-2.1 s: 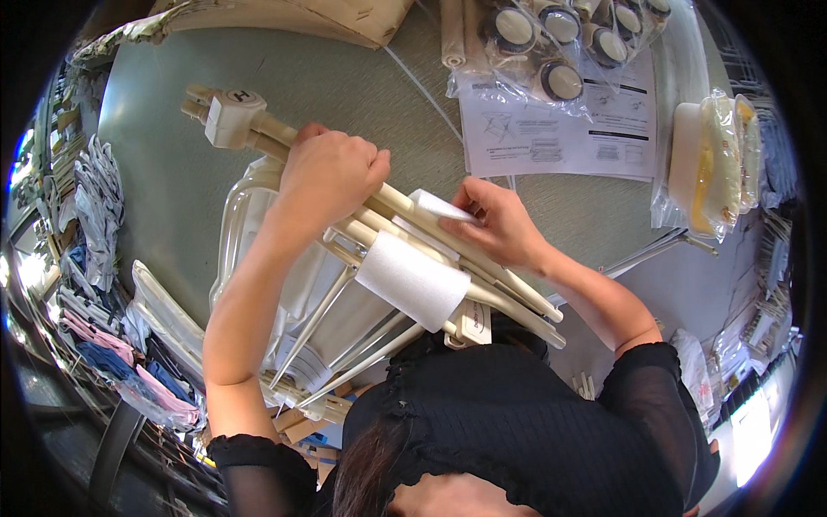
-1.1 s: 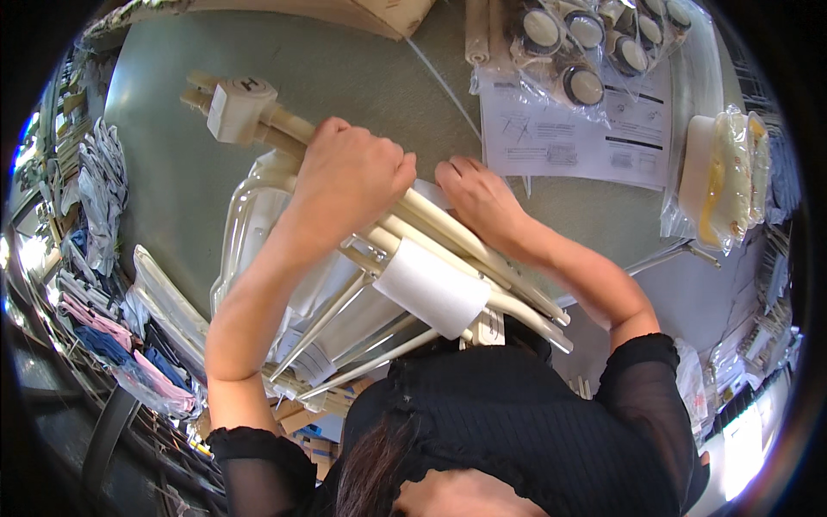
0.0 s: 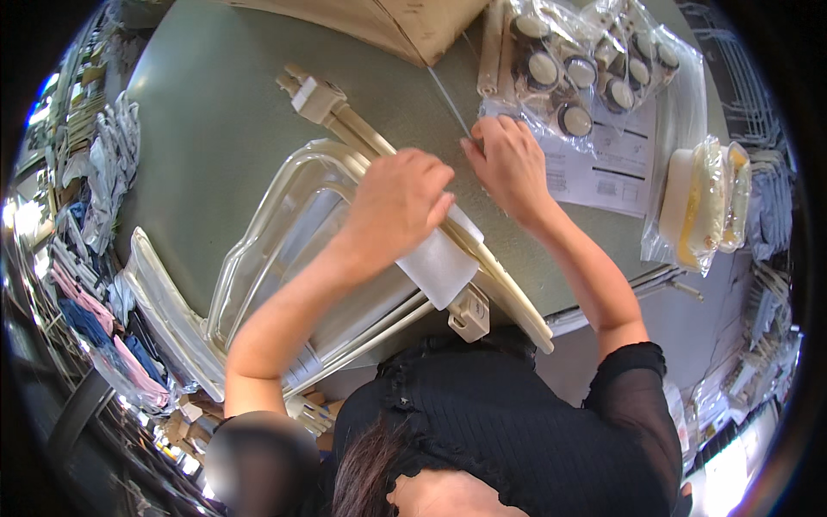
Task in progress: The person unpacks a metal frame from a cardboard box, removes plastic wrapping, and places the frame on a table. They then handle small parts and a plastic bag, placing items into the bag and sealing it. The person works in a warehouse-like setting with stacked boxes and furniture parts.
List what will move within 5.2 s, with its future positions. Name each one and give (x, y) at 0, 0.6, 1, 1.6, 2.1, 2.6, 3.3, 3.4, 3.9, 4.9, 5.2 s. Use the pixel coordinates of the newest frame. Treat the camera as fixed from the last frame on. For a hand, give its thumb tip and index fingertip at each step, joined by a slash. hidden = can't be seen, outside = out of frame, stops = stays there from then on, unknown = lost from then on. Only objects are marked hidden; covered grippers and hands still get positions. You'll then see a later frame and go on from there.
white foam sheet: (439, 269) (439, 269) (439, 269) (439, 269) (439, 269) (439, 269) (439, 269) (439, 269) (439, 269) (439, 269) (463, 222)
white zip tie: (470, 136) (426, 281) (390, 442) (358, 469) (332, 470) (452, 418) (461, 208) (457, 208) (460, 212) (499, 177) (495, 187)
left hand: (449, 199)/(445, 182) (387, 240)/(404, 220) (340, 320)/(355, 293) (341, 374)/(348, 344) (304, 382)/(310, 350) (449, 350)/(465, 338) (433, 270)/(439, 255) (432, 266)/(437, 261) (432, 244)/(434, 233) (435, 235)/(431, 222) (416, 260)/(409, 256)
right hand: (470, 148)/(477, 139) (481, 253)/(491, 246) (477, 348)/(485, 344) (431, 362)/(439, 353) (429, 364)/(432, 359) (568, 298)/(554, 283) (556, 137)/(557, 137) (534, 145)/(537, 144) (477, 184)/(479, 191) (464, 192)/(467, 200) (468, 197)/(463, 201)

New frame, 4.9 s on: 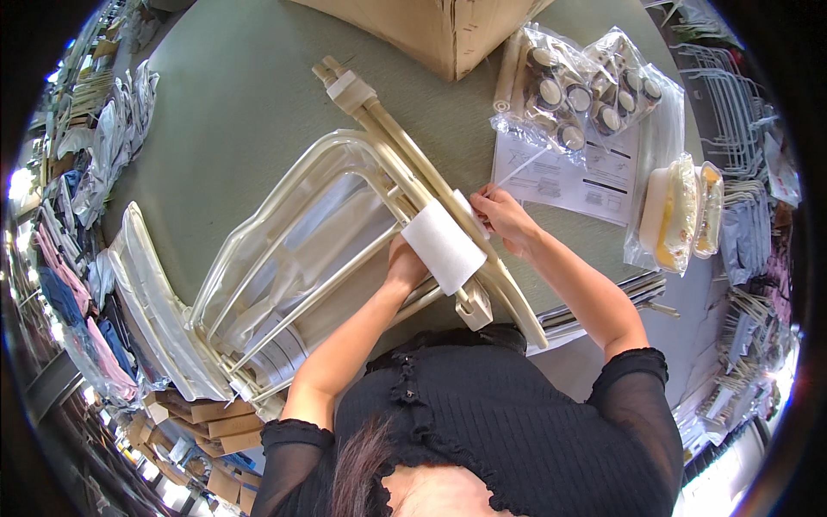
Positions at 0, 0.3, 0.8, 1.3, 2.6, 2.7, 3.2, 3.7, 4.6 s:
white foam sheet: (443, 246) (473, 216) (451, 133) (447, 122) (447, 240) stops
white zip tie: (507, 178) (503, 185) (502, 201) (430, 282) (428, 299) (411, 304) (462, 225) (453, 232) (451, 232)
left hand: (439, 234)/(435, 224) (422, 254)/(414, 252) (422, 274)/(412, 281) (424, 272)/(428, 268) (441, 257)/(431, 267) (423, 263)/(424, 268) (441, 246)/(440, 247) stops
right hand: (470, 196)/(470, 204) (471, 203)/(465, 207) (481, 200)/(473, 202) (449, 149)/(467, 139) (473, 246)/(485, 256) (473, 245)/(483, 254) (494, 178)/(503, 205) (464, 211)/(454, 204) (461, 222)/(459, 218)

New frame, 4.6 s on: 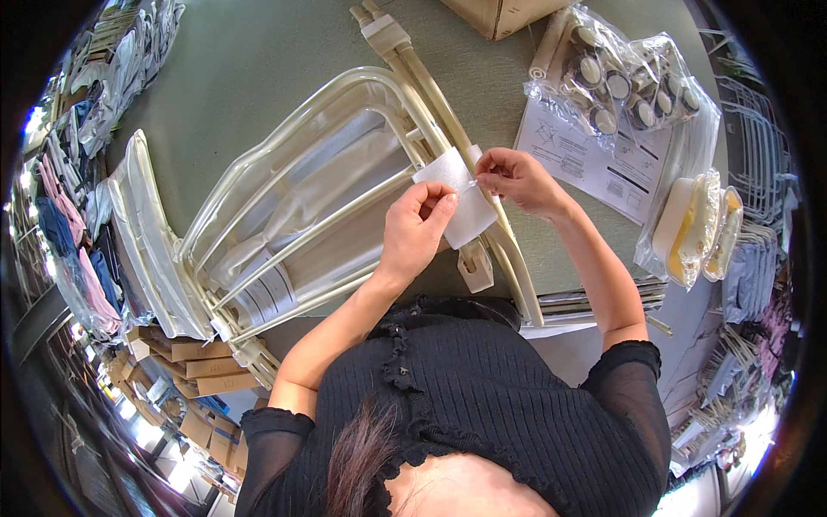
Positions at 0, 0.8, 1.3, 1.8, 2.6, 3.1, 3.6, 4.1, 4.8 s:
white zip tie: (465, 189) (472, 193) (475, 195) (473, 195) (471, 197) (467, 197) hidden hidden (480, 167)
left hand: (452, 197)/(452, 197) (456, 200)/(457, 201) (457, 203)/(456, 202) (459, 202)/(457, 200) (463, 201)/(458, 195) (459, 201)/(458, 190) (486, 201)/(482, 180) (484, 191)/(481, 186) (476, 186)/(472, 185)
right hand: (477, 180)/(476, 177) (484, 184)/(482, 186) (489, 184)/(486, 187) (483, 184)/(481, 189) (472, 192)/(468, 190) (468, 192)/(472, 191) (487, 177)/(485, 166) stops

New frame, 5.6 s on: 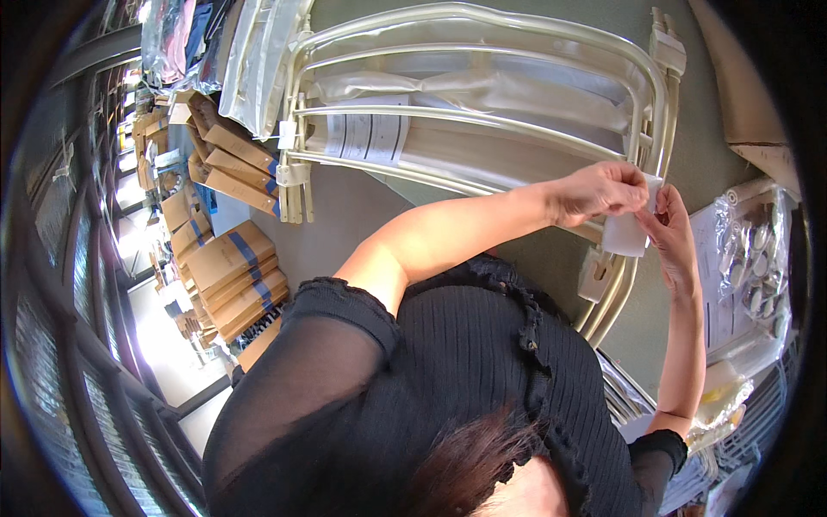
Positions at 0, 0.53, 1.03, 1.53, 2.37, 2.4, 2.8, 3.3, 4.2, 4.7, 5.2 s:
folded cream metal frame: (481, 116) (481, 116) (481, 116) (481, 116) (395, 76) (396, 76) (389, 155) (374, 138) (418, 82) (245, 44) (245, 44)
white foam sheet: (629, 222) (629, 222) (629, 222) (629, 222) (592, 93) (588, 91) (572, 114) (571, 36) outside outside outside
white zip tie: (650, 211) (629, 208) (631, 214) (643, 214) (616, 89) (611, 87) (622, 104) (598, 21) outside hidden hidden
cream satin fabric cover: (261, 62) (261, 62) (261, 62) (261, 62) (261, 62) (261, 62) (261, 62) (261, 62) (246, 57) (208, 95) (287, 113)
left hand: (645, 197)/(641, 201) (669, 207)/(629, 187) (628, 207)/(604, 210) (637, 218)/(618, 221) (306, 181)/(320, 184) (306, 185)/(327, 186) (358, 282)/(368, 271) (363, 296)/(374, 285) (281, 126)/(266, 111) (198, 174)/(186, 150) (273, 151)/(279, 146)
right hand: (637, 209)/(652, 208) (628, 209)/(641, 200) (626, 209)/(653, 208) (624, 206)/(647, 206) (674, 162)/(709, 121) (671, 162)/(711, 124) (486, 170)/(536, 166) (409, 167)/(444, 158) (502, 100)/(527, 101) (211, 128)/(211, 124) (275, 221)/(284, 200)

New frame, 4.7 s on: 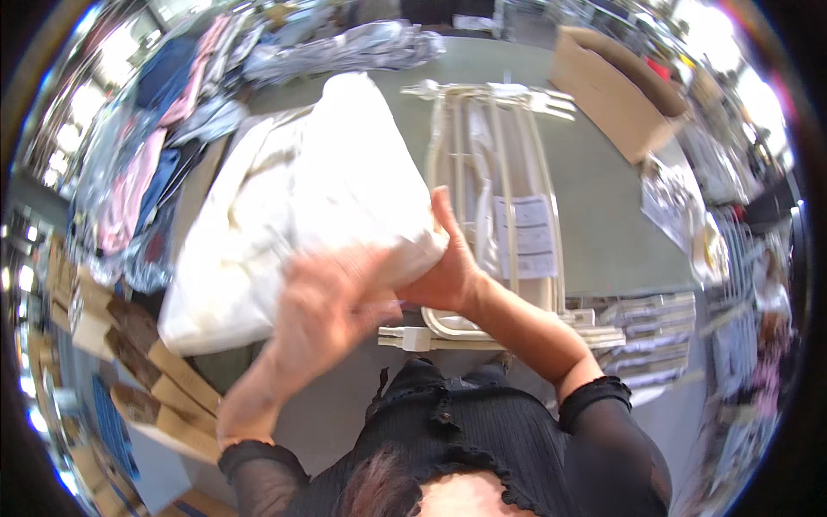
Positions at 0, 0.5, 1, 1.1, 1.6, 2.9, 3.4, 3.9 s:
cream satin fabric cover: (304, 207) (382, 264) (465, 197) (479, 208) (503, 219) (504, 257) stops
large clear plastic bag with red print: hidden hidden hidden hidden hidden (360, 268) (367, 263) (349, 301)
left hand: (373, 304)/(354, 250) (301, 354)/(297, 353) (336, 257)/(359, 250) (341, 272)/(367, 263) (376, 297)/(378, 294) (451, 442)/(429, 439) (438, 426)/(422, 421) (436, 435)/(424, 433)
right hand: (429, 209)/(372, 228) (520, 335)/(500, 319) (577, 310)/(564, 293) (572, 322)/(560, 303) (575, 324)/(585, 313) (391, 312)/(399, 301) (387, 270)/(384, 256) (398, 331)/(407, 330)

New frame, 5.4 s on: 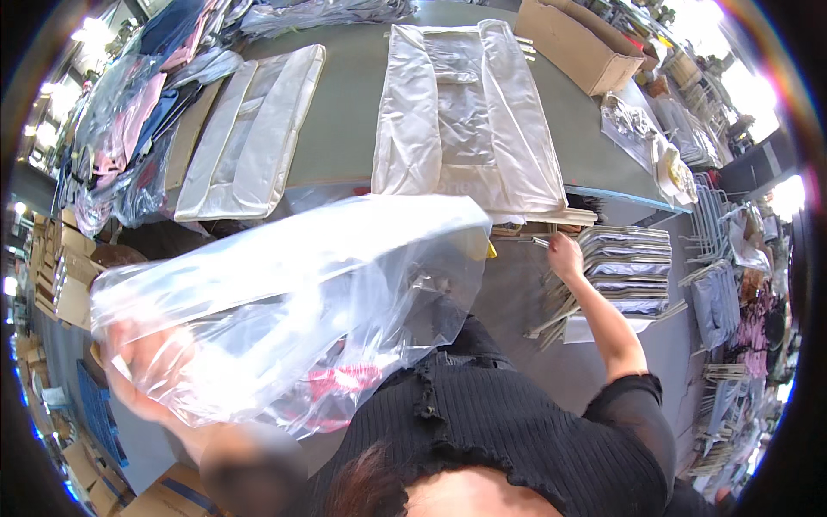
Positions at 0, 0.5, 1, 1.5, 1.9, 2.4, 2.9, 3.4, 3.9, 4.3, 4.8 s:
folded cream metal frame: (562, 217) (562, 217) (562, 217) (562, 217) (562, 217) (562, 217) (562, 217) (562, 217) (562, 217) (562, 217) (558, 191)
cream satin fabric cover: (463, 116) (463, 116) (463, 116) (463, 116) (463, 116) (463, 116) (463, 116) (463, 116) (463, 116) (463, 116) (465, 98)
large clear plastic bag with red print: (297, 310) (310, 272) (479, 248) (478, 55) (481, 64) (454, 121) outside (446, 31) (451, 21) (462, 50) (467, 59)
left hand: (178, 301)/(204, 297) (111, 287)/(65, 242) (258, 341)/(249, 307) outside (368, 193)/(375, 202) (322, 251)/(326, 243) outside (346, 38)/(345, 36) (321, 41)/(308, 52) (340, 112)/(338, 115) (321, 105)/(326, 103)
right hand: (528, 245)/(533, 236) (435, 234)/(434, 234) (603, 258)/(601, 261) (679, 27)/(684, 21) (588, 234)/(588, 230) (592, 262)/(595, 255) (574, 27)/(574, 24) (576, 65)/(577, 58) (559, 70)/(561, 94) (537, 137)/(545, 144) (569, 128)/(566, 120)

